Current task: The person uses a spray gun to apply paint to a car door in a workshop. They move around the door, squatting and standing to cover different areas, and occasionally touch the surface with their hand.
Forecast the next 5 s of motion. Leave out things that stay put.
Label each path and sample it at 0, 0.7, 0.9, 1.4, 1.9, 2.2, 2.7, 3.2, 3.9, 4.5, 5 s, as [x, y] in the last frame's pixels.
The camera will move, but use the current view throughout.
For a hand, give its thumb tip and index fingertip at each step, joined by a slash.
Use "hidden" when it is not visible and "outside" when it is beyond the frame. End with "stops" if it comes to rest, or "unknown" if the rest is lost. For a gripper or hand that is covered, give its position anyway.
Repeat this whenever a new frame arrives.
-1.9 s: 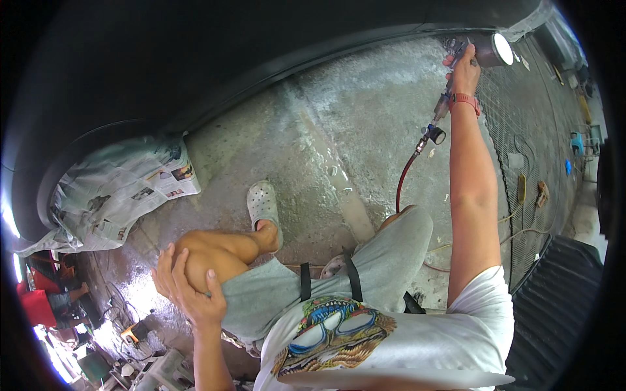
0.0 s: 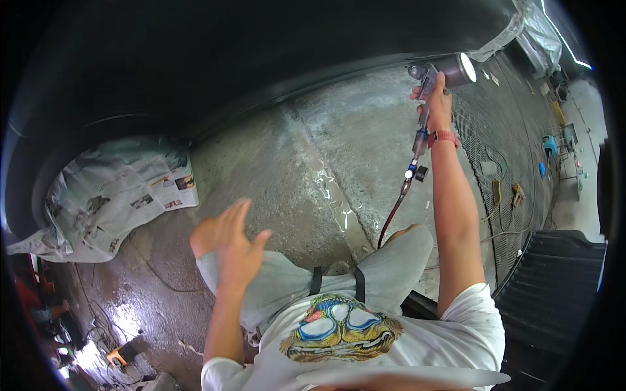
metal spray gun with paint cup: [436, 78] [450, 54] [374, 66] [185, 131] [382, 53] [460, 54] [487, 35] [312, 41] [177, 52] [491, 35] [511, 45]
red air hose: [389, 218] [397, 197] [371, 232] [316, 257] [375, 233] [406, 212] [410, 185] [368, 248] [324, 275] [423, 204] [419, 182]
left hand: [278, 230]/[260, 199] [230, 250]/[203, 229] [240, 237]/[217, 215] [243, 231]/[223, 212] [241, 232]/[222, 213] [234, 239]/[215, 220] [228, 246]/[209, 227] [241, 231]/[223, 212] unknown
right hand: [438, 73]/[417, 81] [454, 47]/[435, 54] [381, 66]/[354, 77] [182, 144]/[179, 142] [393, 50]/[364, 63] [468, 50]/[444, 56] [489, 27]/[469, 32] [322, 38]/[288, 49] [171, 56]/[168, 73] [500, 34]/[479, 34] [513, 24]/[497, 25]

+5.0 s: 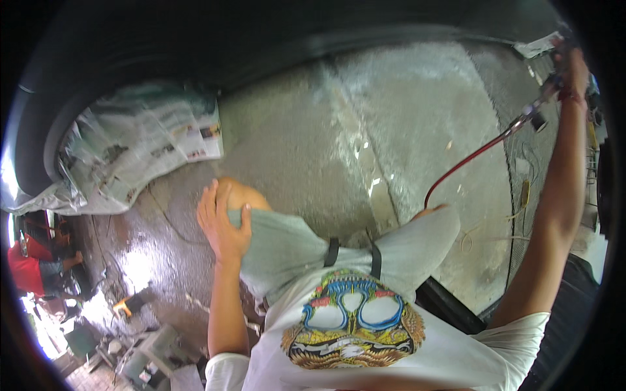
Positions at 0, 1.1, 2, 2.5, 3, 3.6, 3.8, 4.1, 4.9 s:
red air hose: [458, 166] [342, 295] [493, 178] [537, 157] [587, 175] hidden hidden hidden [580, 121]
left hand: [246, 207]/[227, 186] [287, 176]/[269, 153] [266, 184]/[249, 156] [195, 279]/[197, 272] [154, 334]/[157, 321] [169, 354]/[173, 346] [170, 354]/[174, 344] [171, 346]/[172, 330] [189, 376]/[185, 358]

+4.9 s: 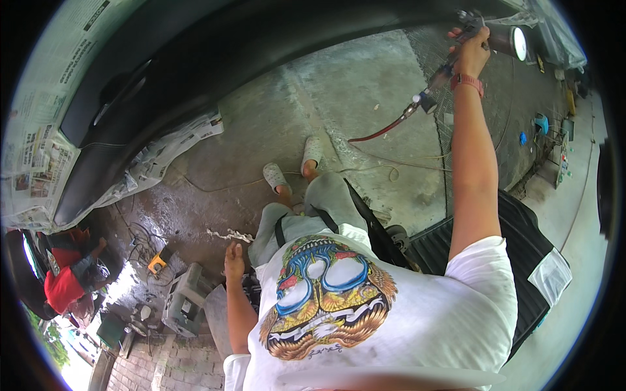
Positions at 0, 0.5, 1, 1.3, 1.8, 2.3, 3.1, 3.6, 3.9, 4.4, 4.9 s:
metal spray gun with paint cup: [480, 32] [293, 56] [138, 133] [219, 54] [462, 20] [513, 9] [141, 44] [63, 124] outside outside [519, 13]
red air hose: [379, 133] [321, 212] [264, 239] [296, 230] [388, 194] [415, 155] [287, 273] [234, 280] [309, 250] [419, 183] [407, 136]
left hand: [239, 245]/[233, 242] [234, 243]/[230, 238] [237, 254]/[236, 252] [238, 246]/[236, 244] [237, 230]/[234, 228] [241, 229]/[238, 227] [237, 228]/[236, 226] [231, 237]/[232, 236] [230, 229]/[232, 228] [223, 209]/[225, 208] [227, 228]/[228, 228]
right hand: [484, 28]/[461, 23] [296, 63]/[281, 60] [136, 141]/[139, 135] [220, 60]/[213, 57] [473, 22]/[443, 22] outside/[496, 1] [128, 41]/[151, 61] [50, 128]/[78, 128] outside unknown

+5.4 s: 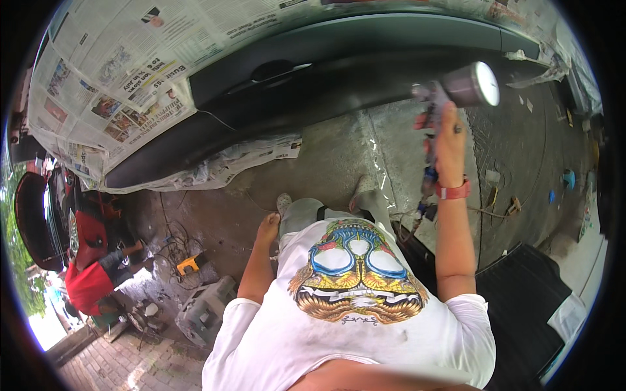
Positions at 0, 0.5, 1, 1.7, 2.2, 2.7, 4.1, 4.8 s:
metal spray gun with paint cup: [442, 94] [305, 77] [271, 61] [287, 136] [248, 74] [272, 106] [289, 174] [299, 165]
red air hose: [409, 233] [303, 262] [305, 267] [233, 263] [196, 257] hidden hidden hidden
left hand: [277, 215]/[274, 214] [229, 218]/[231, 221] [241, 224]/[243, 227] [231, 218]/[233, 222] [218, 190]/[221, 191] [210, 197]/[211, 198] [191, 232]/[190, 225] [183, 249]/[183, 244]
right hand: [449, 101]/[428, 99] [275, 86]/[303, 82] [252, 67]/[273, 78] [270, 138]/[284, 141] [237, 74]/[252, 86] [250, 105]/[273, 111] [278, 183]/[281, 174] [296, 167]/[292, 166]

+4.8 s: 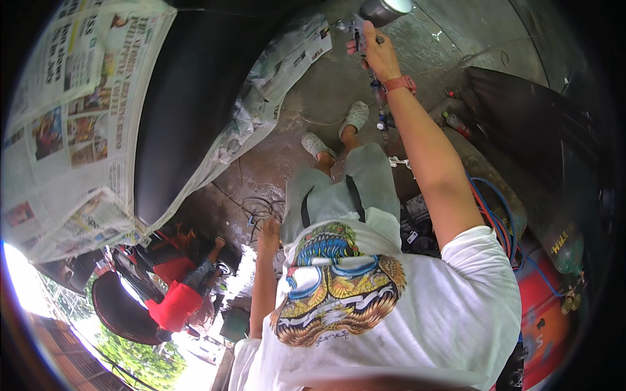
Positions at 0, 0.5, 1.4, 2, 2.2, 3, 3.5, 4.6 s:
metal spray gun with paint cup: [365, 22] [367, 21] [342, 28] [289, 117] [262, 138] [330, 55] [248, 129] [264, 76]
red air hose: hidden [363, 105] [332, 92] hidden hidden hidden hidden hidden
left hand: [277, 221]/[273, 215] [304, 255]/[302, 255] [313, 229]/[308, 234] [287, 219]/[285, 221] [282, 223]/[281, 224] [275, 215]/[276, 217] [269, 215]/[272, 217] [269, 206]/[273, 207]
right hand: [365, 22]/[354, 30] [372, 15]/[358, 21] [342, 30]/[334, 27] [285, 135]/[289, 130] [260, 154]/[263, 140] [319, 62]/[321, 63] [243, 148]/[255, 138] [254, 93]/[271, 85]

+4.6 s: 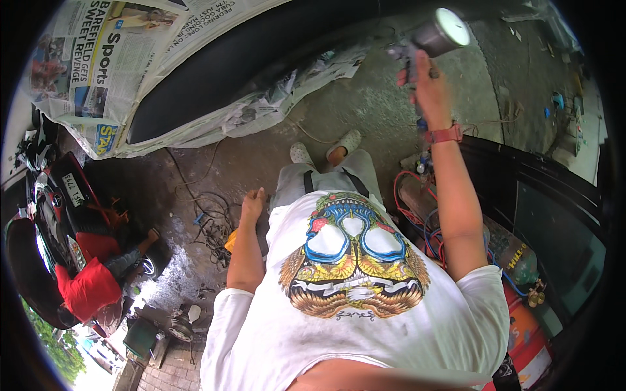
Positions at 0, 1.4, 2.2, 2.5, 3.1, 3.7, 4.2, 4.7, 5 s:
metal spray gun with paint cup: [419, 49] [427, 70] [406, 58] [402, 55] [411, 60] [421, 62] [405, 54] [427, 28] [463, 38]
left hand: [262, 188]/[261, 193] [273, 177]/[271, 185] [267, 194]/[263, 201] [264, 188]/[263, 196] [263, 194]/[260, 199] [264, 185]/[263, 192] [268, 181]/[266, 188] [272, 180]/[270, 187] [272, 182]/[271, 190]
right hand: [418, 51]/[403, 57] [415, 77]/[416, 66] [391, 63]/[400, 53] [389, 59]/[396, 53] [394, 63]/[402, 55] [405, 62]/[413, 56] [400, 64]/[390, 63] [432, 31]/[415, 35] [460, 38]/[446, 37]

